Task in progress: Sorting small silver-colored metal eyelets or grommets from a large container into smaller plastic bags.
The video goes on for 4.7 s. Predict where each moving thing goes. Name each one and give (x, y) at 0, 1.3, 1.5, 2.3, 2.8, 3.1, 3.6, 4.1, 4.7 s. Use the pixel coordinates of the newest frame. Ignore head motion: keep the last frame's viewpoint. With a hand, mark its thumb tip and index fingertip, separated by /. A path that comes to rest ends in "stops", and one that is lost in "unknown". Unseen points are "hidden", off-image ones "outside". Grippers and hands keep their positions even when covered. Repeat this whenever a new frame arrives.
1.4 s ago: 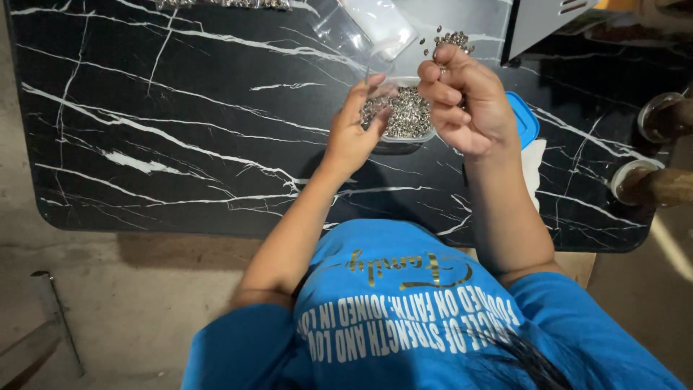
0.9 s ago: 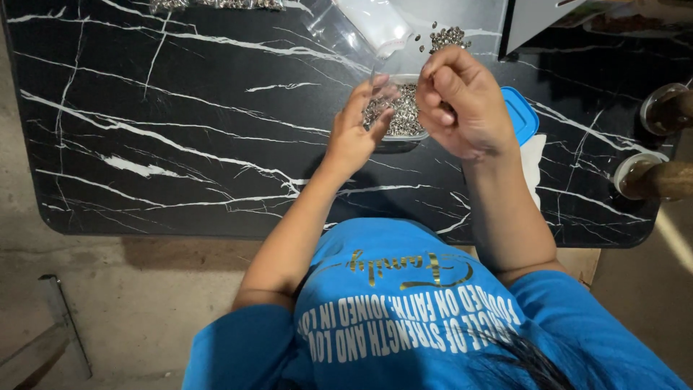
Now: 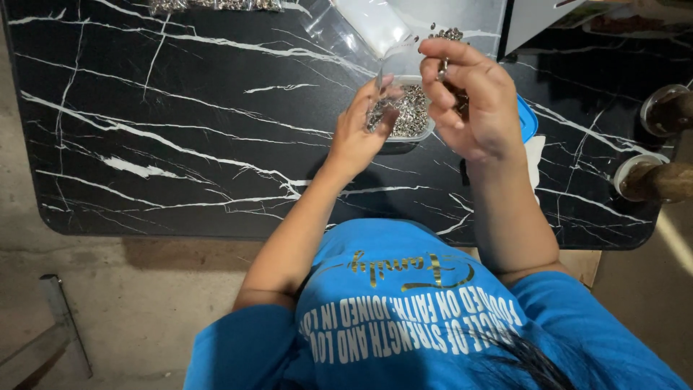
handful of silver eyelets: (455, 92) (451, 86) (456, 78) (451, 85) (463, 87) (465, 93) (469, 91) stops
right hand: (450, 69)/(429, 47) (458, 49)/(440, 70) (475, 32)/(435, 55) (412, 89)/(415, 56) (456, 57)/(441, 44) (470, 49)/(453, 59) (464, 65)/(437, 38) (430, 80)/(413, 55) (466, 52)/(450, 51)

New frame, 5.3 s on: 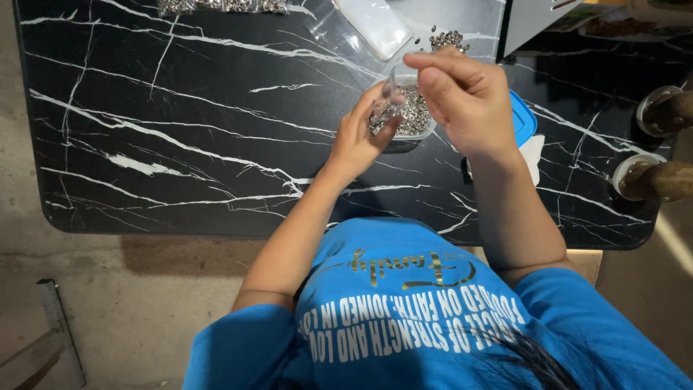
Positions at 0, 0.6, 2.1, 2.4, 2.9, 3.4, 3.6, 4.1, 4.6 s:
handful of silver eyelets: (459, 86) (454, 83) hidden hidden (464, 73) (470, 77) (470, 72) (462, 85) (458, 78)
left hand: (402, 121)/(393, 82) (401, 120)/(394, 83) (407, 123)/(400, 88) (409, 122)/(405, 95) (397, 119)/(388, 82) (396, 120)/(392, 89) (394, 121)/(390, 88) (392, 117)/(386, 86) (392, 115)/(384, 80)
right hand: (425, 77)/(411, 60) (426, 83)/(429, 76) (456, 53)/(446, 33) (440, 54)/(423, 30) (462, 42)/(459, 25) (502, 30)/(475, 56) (494, 29)/(452, 38) (461, 43)/(451, 35) (459, 40)/(458, 42)

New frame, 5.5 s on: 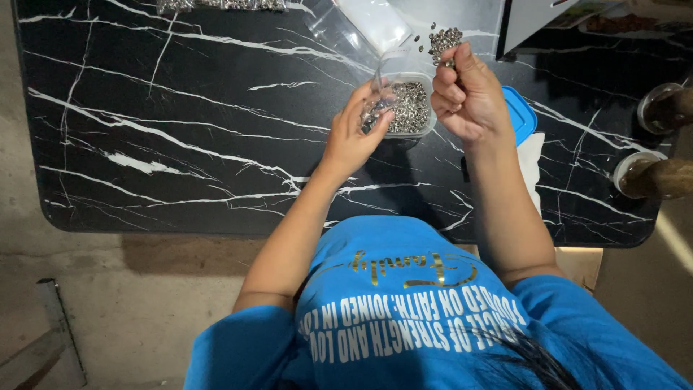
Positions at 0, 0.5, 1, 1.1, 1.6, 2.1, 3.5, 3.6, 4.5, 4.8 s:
handful of silver eyelets: (449, 67) (452, 82) (443, 69) (445, 69) (444, 69) (442, 69) (453, 100) (455, 100) (420, 80) (433, 84)
right hand: (470, 47)/(450, 56) (458, 62)/(452, 62) (451, 69)/(443, 53) (455, 65)/(446, 56) (418, 82)/(409, 73) (453, 63)/(439, 56) (456, 66)/(438, 46) (459, 64)/(438, 52) (431, 74)/(419, 76) (419, 81)/(403, 66)

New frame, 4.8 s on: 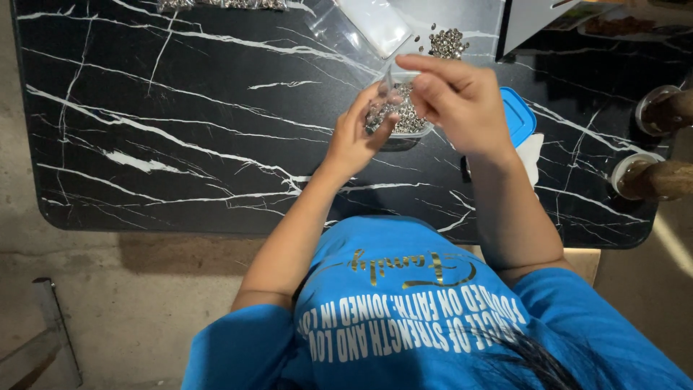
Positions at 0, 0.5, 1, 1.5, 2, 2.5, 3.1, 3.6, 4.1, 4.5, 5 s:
handful of silver eyelets: (435, 82) (457, 89) hidden hidden hidden (442, 90) (442, 65) (443, 38) (421, 40) (451, 83) (444, 79)
right hand: (420, 79)/(404, 65) (465, 57)/(440, 51) (469, 49)/(451, 35) (446, 85)/(432, 67) (501, 48)/(470, 40) (460, 63)/(440, 42) (477, 52)/(462, 54) (464, 33)/(449, 31) (431, 34)/(421, 34) (477, 16)/(473, 15) (476, 20)/(465, 19)

